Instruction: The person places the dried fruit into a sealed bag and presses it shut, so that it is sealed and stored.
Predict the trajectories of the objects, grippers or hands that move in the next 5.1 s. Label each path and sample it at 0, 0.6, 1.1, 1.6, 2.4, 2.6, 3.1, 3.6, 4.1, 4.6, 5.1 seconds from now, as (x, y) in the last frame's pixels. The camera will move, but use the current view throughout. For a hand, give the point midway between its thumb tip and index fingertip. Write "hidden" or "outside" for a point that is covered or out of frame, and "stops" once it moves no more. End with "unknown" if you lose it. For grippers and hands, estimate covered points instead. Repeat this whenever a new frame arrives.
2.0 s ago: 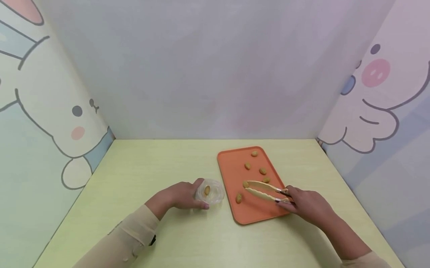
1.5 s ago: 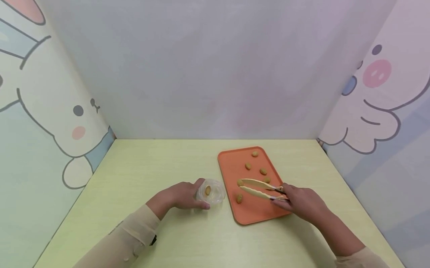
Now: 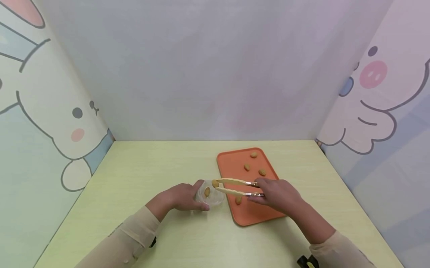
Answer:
cream-tipped kitchen tongs: (241, 188) (248, 185) (258, 187) (265, 189) (264, 196) (264, 197) (265, 200) (265, 201) (266, 198) (263, 195) (257, 190)
yellow-brown dried fruit: (215, 183) (209, 198) stops
yellow-brown dried fruit: (239, 200) (239, 200) (239, 200) (239, 200) (239, 200) (239, 199) (239, 199) (240, 199) (240, 194) (236, 190) (230, 186)
right hand: (254, 198) (259, 192) (272, 197) (279, 199) (277, 204) (277, 206) (280, 210) (282, 212) (281, 208) (277, 204) (269, 199)

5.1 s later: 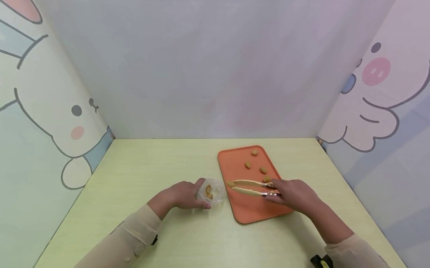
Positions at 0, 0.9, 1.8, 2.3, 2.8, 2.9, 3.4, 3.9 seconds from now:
cream-tipped kitchen tongs: (258, 188) (245, 185) (247, 183) (258, 183) (274, 183) (276, 183) (286, 187) (291, 192)
yellow-brown dried fruit: (231, 184) (218, 182) (215, 192) stops
right hand: (270, 197) (259, 194) (258, 191) (270, 191) (289, 195) (292, 196) (303, 202) (310, 207)

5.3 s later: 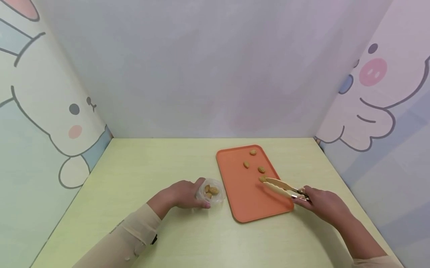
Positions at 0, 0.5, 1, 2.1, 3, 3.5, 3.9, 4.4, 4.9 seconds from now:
cream-tipped kitchen tongs: (286, 188) (279, 187) (269, 185) (246, 185) (241, 185) (252, 181) (260, 179) (274, 179) (284, 182)
yellow-brown dried fruit: (262, 179) (255, 178) (244, 177) (220, 180) (213, 195) stops
right hand: (304, 205) (296, 203) (285, 199) (262, 197) (253, 195) (260, 187) (274, 191) (289, 193) (300, 196)

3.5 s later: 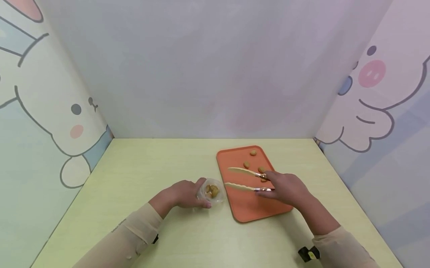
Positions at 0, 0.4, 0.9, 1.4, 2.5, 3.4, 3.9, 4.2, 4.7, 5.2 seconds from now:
cream-tipped kitchen tongs: (252, 181) (260, 179) (274, 179) (284, 182) (284, 185) (273, 181) (267, 180) (258, 180) (246, 183) (238, 186)
yellow-brown dried fruit: (264, 179) (264, 179) (264, 179) (264, 179) (264, 178) (250, 175) (242, 173) (234, 174) (220, 179) (212, 190)
right hand: (261, 187) (274, 191) (289, 193) (300, 196) (301, 199) (291, 195) (282, 194) (273, 193) (259, 193) (252, 196)

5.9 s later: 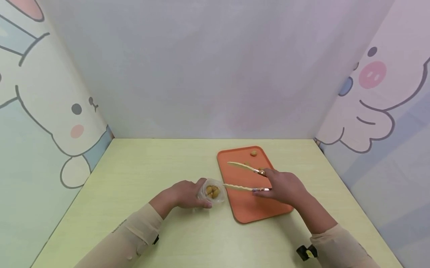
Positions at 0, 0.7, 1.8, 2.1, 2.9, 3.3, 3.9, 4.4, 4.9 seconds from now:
cream-tipped kitchen tongs: (251, 179) (268, 173) (281, 178) (281, 178) (281, 179) (282, 176) (271, 172) (266, 170) (258, 176)
yellow-brown dried fruit: (262, 170) (262, 170) (262, 170) (262, 170) (261, 170) (260, 166) (247, 162) (242, 161) (230, 169)
right hand: (260, 187) (282, 184) (296, 192) (296, 193) (296, 193) (297, 191) (288, 187) (284, 186) (275, 191)

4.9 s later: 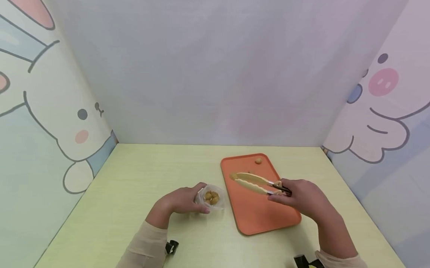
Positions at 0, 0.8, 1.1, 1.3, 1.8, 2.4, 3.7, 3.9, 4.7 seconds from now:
cream-tipped kitchen tongs: (263, 185) (256, 187) (267, 179) (272, 181) (269, 182) (269, 184) (269, 183) (270, 180) (265, 175)
yellow-brown dried fruit: (233, 176) (218, 199) stops
yellow-brown dried fruit: (251, 173) (251, 173) (251, 173) (251, 173) (251, 173) (252, 173) (252, 173) (252, 169) (243, 159)
right hand: (281, 201) (267, 200) (277, 187) (282, 190) (283, 198) (279, 201) (282, 195) (282, 194) (282, 190)

